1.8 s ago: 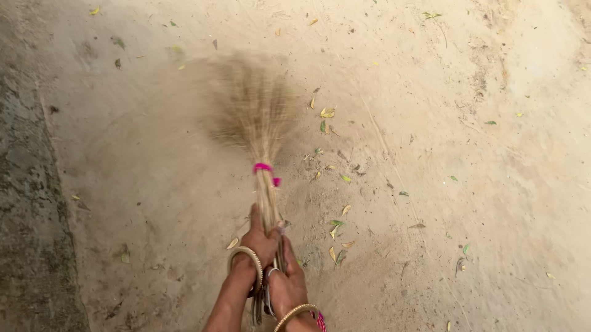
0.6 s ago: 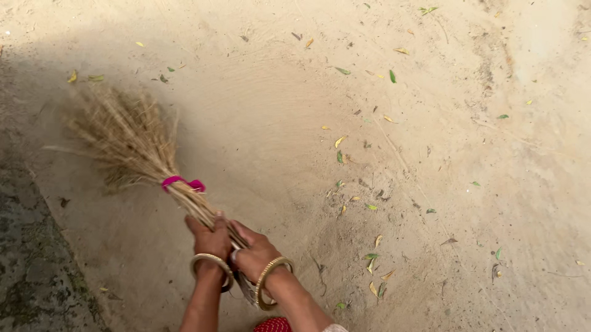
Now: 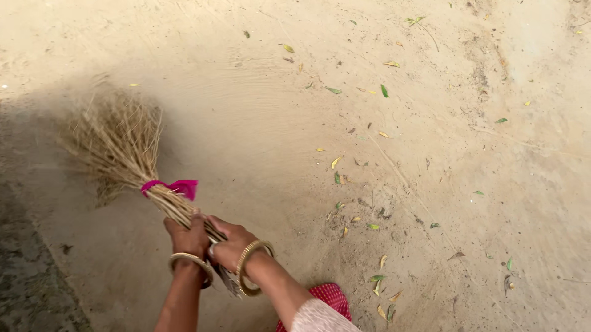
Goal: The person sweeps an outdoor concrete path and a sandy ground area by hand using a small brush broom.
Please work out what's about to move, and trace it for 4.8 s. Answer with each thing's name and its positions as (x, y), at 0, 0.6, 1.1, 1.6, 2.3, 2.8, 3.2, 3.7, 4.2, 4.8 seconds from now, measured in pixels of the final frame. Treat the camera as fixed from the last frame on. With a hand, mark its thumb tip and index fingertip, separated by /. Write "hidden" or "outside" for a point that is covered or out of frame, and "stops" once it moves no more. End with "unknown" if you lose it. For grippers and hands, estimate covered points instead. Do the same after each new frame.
straw hand broom with pink tie: (145, 180) (217, 92) (257, 67) (190, 49) (249, 25) outside outside outside outside outside
left hand: (200, 212)/(182, 208) (255, 146)/(225, 139) (285, 121)/(258, 111) (232, 92)/(205, 94) (279, 72)/(257, 75) (294, 49)/(269, 42) (291, 29)/(268, 26) outside (342, 20)/(325, 9) (350, 16)/(333, 12)
right hand: (222, 256)/(214, 219) (271, 183)/(266, 147) (287, 148)/(287, 129) (241, 118)/(241, 99) (288, 97)/(284, 79) (293, 68)/(302, 53) (292, 41)/(296, 34) (271, 7)/outside (329, 28)/(341, 28) (343, 23)/(351, 26)

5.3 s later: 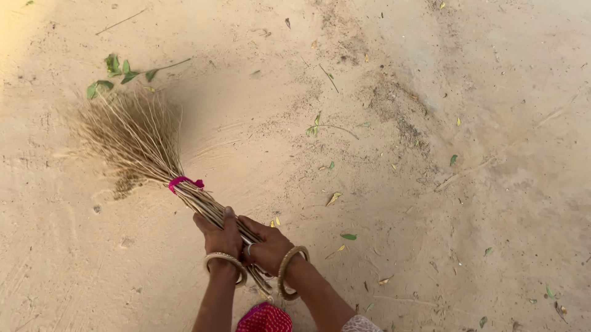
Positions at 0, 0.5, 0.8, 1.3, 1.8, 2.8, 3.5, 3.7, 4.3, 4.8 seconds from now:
straw hand broom with pink tie: (170, 176) (311, 139) (258, 147) (254, 141) (309, 103) (263, 239) (267, 181) (303, 148) (225, 111) (275, 42)
left hand: (229, 210)/(193, 211) (329, 208)/(304, 181) (298, 189)/(264, 181) (294, 193)/(261, 185) (324, 145)/(297, 133) (328, 252)/(292, 264) (315, 207)/(279, 208) (343, 193)/(310, 187) (270, 127)/(249, 138) (309, 98)/(282, 91)
right hand: (249, 253)/(239, 219) (319, 253)/(325, 224) (313, 233)/(305, 201) (307, 229)/(303, 194) (319, 191)/(319, 163) (368, 285)/(339, 251) (345, 250)/(327, 219) (361, 230)/(349, 202) (297, 158)/(281, 137) (326, 122)/(316, 98)

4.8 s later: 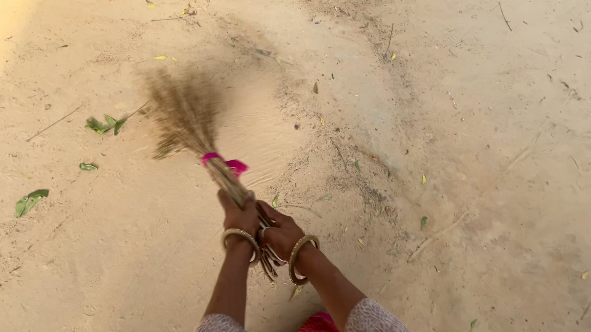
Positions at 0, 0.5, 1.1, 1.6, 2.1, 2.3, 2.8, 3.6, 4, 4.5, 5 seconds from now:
straw hand broom with pink tie: (205, 151) (275, 126) (253, 101) (204, 93) (293, 82) (251, 87) (318, 53) (283, 24) (318, 36) (253, 37) outside
left hand: (251, 199)/(224, 191) (297, 177)/(270, 170) (287, 143)/(259, 142) (245, 121)/(218, 125) (310, 132)/(288, 124) (289, 124)/(260, 121) (329, 104)/(307, 94) (302, 73)/(279, 69) (325, 79)/(307, 72) (283, 68)/(258, 68) (300, 42)/(281, 38)
right hand: (265, 237)/(257, 203) (304, 213)/(305, 188) (292, 172)/(287, 149) (262, 152)/(256, 131) (312, 168)/(314, 146) (301, 157)/(296, 139) (328, 131)/(331, 113) (305, 94)/(308, 80) (319, 103)/(326, 95) (292, 85)/(291, 74) (305, 56)/(307, 45)

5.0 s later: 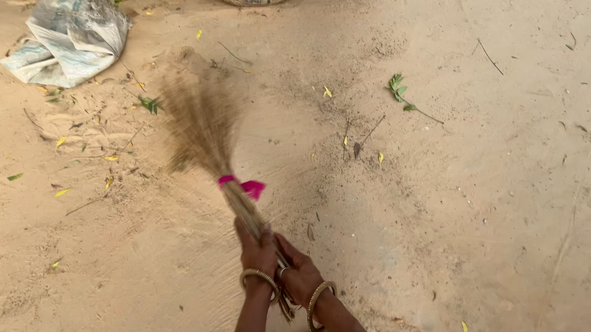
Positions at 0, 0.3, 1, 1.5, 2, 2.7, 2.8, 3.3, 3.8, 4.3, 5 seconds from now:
straw hand broom with pink tie: (223, 172) (167, 221) (169, 154) (274, 99) (301, 103) (308, 75) (331, 72) (310, 57) (301, 53) (349, 37) (318, 63)
left hand: (267, 230)/(239, 221) (218, 237)/(200, 246) (210, 180)/(192, 183) (291, 156)/(270, 140) (319, 156)/(296, 146) (327, 123)/(304, 113) (338, 117)/(315, 102) (328, 101)/(304, 94) (325, 98)/(300, 92) (352, 89)/(337, 74) (349, 106)/(320, 96)
right hand: (280, 270)/(276, 232) (245, 264)/(233, 238) (225, 214)/(223, 187) (289, 194)/(299, 170) (316, 186)/(322, 167) (324, 144)/(330, 131) (331, 144)/(340, 129) (329, 118)/(333, 107) (332, 126)/(330, 106) (339, 109)/(349, 99) (351, 148)/(349, 130)

